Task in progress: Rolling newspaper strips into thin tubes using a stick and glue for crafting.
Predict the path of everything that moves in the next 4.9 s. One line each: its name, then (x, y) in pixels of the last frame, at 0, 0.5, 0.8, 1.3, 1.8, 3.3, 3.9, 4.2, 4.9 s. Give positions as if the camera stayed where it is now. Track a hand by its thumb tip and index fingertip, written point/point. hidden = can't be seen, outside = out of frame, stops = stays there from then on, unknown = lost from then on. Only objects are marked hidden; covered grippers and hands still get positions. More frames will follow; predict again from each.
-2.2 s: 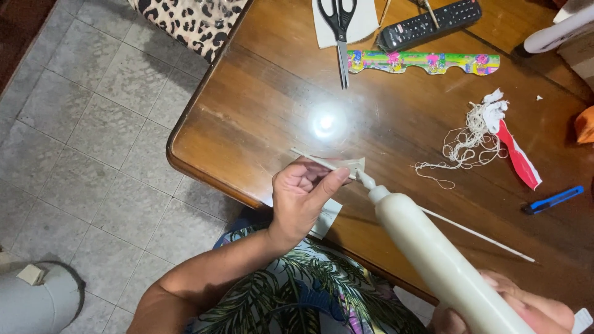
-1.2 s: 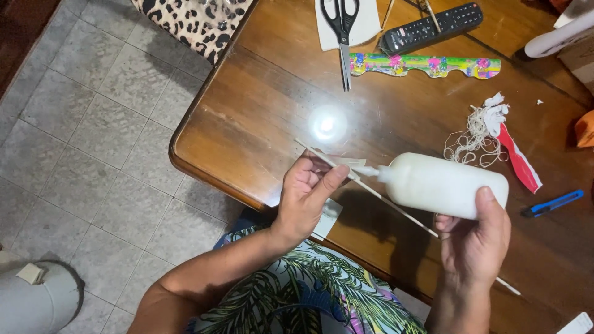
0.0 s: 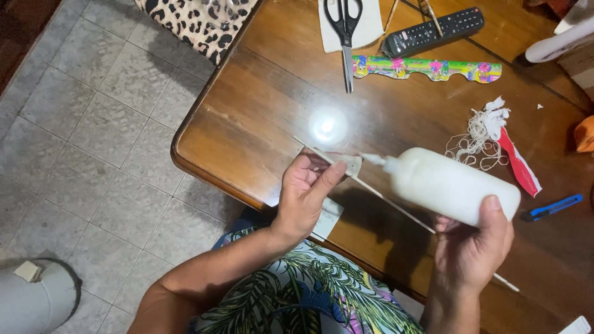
white glue bottle: (449, 186) (456, 189) (444, 189) (438, 186) (492, 179) (452, 165) stops
thin rolled paper tube: (405, 212) (403, 213) (405, 216) (405, 213) (375, 193) (406, 214) (402, 216) (403, 216) (395, 215)
right hand: (490, 202)/(472, 191) (498, 209)/(492, 187) (488, 203)/(470, 192) (482, 202)/(468, 189) (533, 209)/(529, 194) (416, 215)/(411, 210) (406, 217)/(411, 219) (409, 217)/(410, 214) (396, 223)/(407, 220)

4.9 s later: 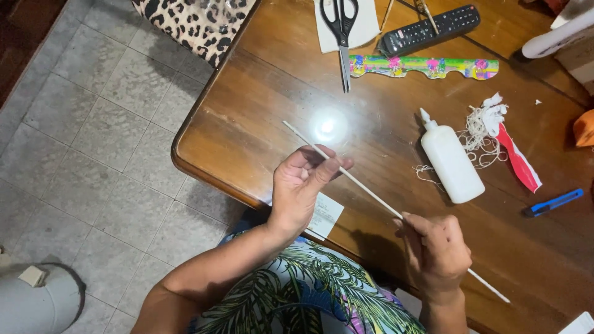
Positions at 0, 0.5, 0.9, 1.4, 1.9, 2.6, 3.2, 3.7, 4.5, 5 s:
thin rolled paper tube: (395, 212) (397, 216) (398, 216) (405, 219) (414, 223) (410, 222) (408, 218) (397, 204) (287, 185) (309, 198)
left hand: (336, 164)/(334, 158) (343, 175)/(341, 166) (340, 172)/(335, 165) (344, 177)/(341, 169) (346, 180)/(344, 171) (344, 180)/(341, 170) (336, 171)/(331, 162) (320, 163)/(325, 159) (268, 162)/(269, 164) (263, 161)/(265, 162)
right hand: (397, 220)/(408, 218) (407, 227)/(405, 220) (395, 226)/(413, 216) (408, 226)/(411, 217) (419, 227)/(420, 223) (416, 228)/(414, 224) (409, 225)/(418, 217) (409, 205)/(409, 192) outside outside

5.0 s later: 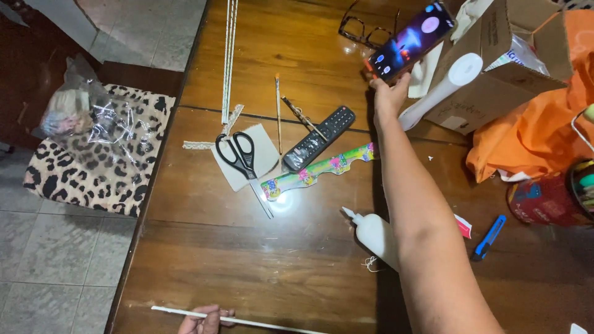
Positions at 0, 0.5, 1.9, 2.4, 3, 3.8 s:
thin rolled paper tube: (278, 328) (312, 328) (278, 288) (266, 281) (193, 274) (266, 224)
smartphone on orange stand: (409, 44) (389, 68) (377, 103) stops
left hand: (214, 313)/(217, 309) (215, 307)/(218, 304) (172, 290)/(183, 290) outside/(142, 283) outside (306, 318)/(325, 306)
right hand: (374, 83)/(393, 73) (384, 109)/(395, 86) (377, 329)/(354, 289) (446, 333)/(438, 328) outside outside

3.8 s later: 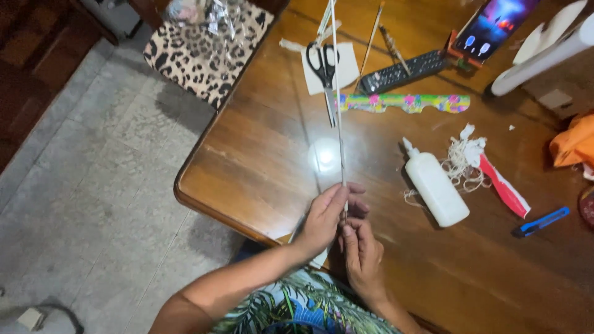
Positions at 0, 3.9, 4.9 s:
thin wooden stick: (344, 223) hidden (503, 137)
left hand: (345, 188)/(362, 191) (229, 136)/(212, 115) (235, 120)/(210, 83)

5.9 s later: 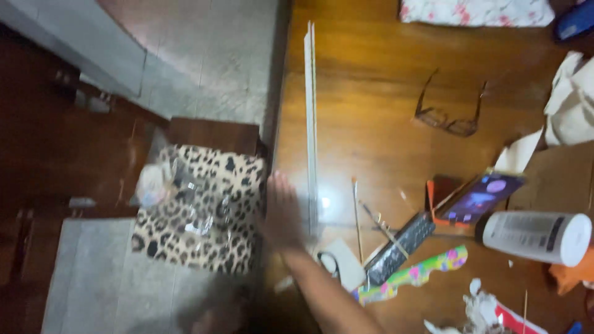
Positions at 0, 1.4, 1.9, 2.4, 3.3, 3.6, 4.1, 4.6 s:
white glue bottle: outside outside outside outside outside outside (505, 319) outside
folded newspaper: hidden outside (310, 13) (248, 36) (275, 320) (311, 308) outside outside
left hand: (240, 293)/(220, 294) outside unknown
right hand: (256, 208)/(271, 178) (270, 186)/(275, 173) (269, 191)/(275, 169) (271, 194)/(274, 179) outside outside outside/(502, 319) outside

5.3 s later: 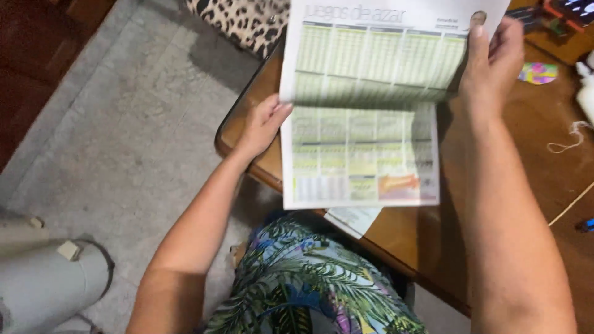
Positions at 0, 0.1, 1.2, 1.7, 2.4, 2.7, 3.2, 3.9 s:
folded newspaper: (371, 100) (362, 104) (368, 137) (361, 141) (319, 129) (289, 111) outside outside
newspaper sheet with cake advert: hidden hidden hidden hidden (501, 190) (458, 189) (462, 172) (455, 178)
left hand: (295, 106)/(296, 103) (295, 106)/(291, 113) (315, 134)/(305, 129) (296, 128)/(296, 122) (258, 105)/(263, 105) (225, 78)/(232, 73) outside outside
right hand: (473, 24)/(483, 23) (439, 41)/(484, 13) (316, 138)/(313, 125) (465, 110)/(463, 112) outside outside outside outside

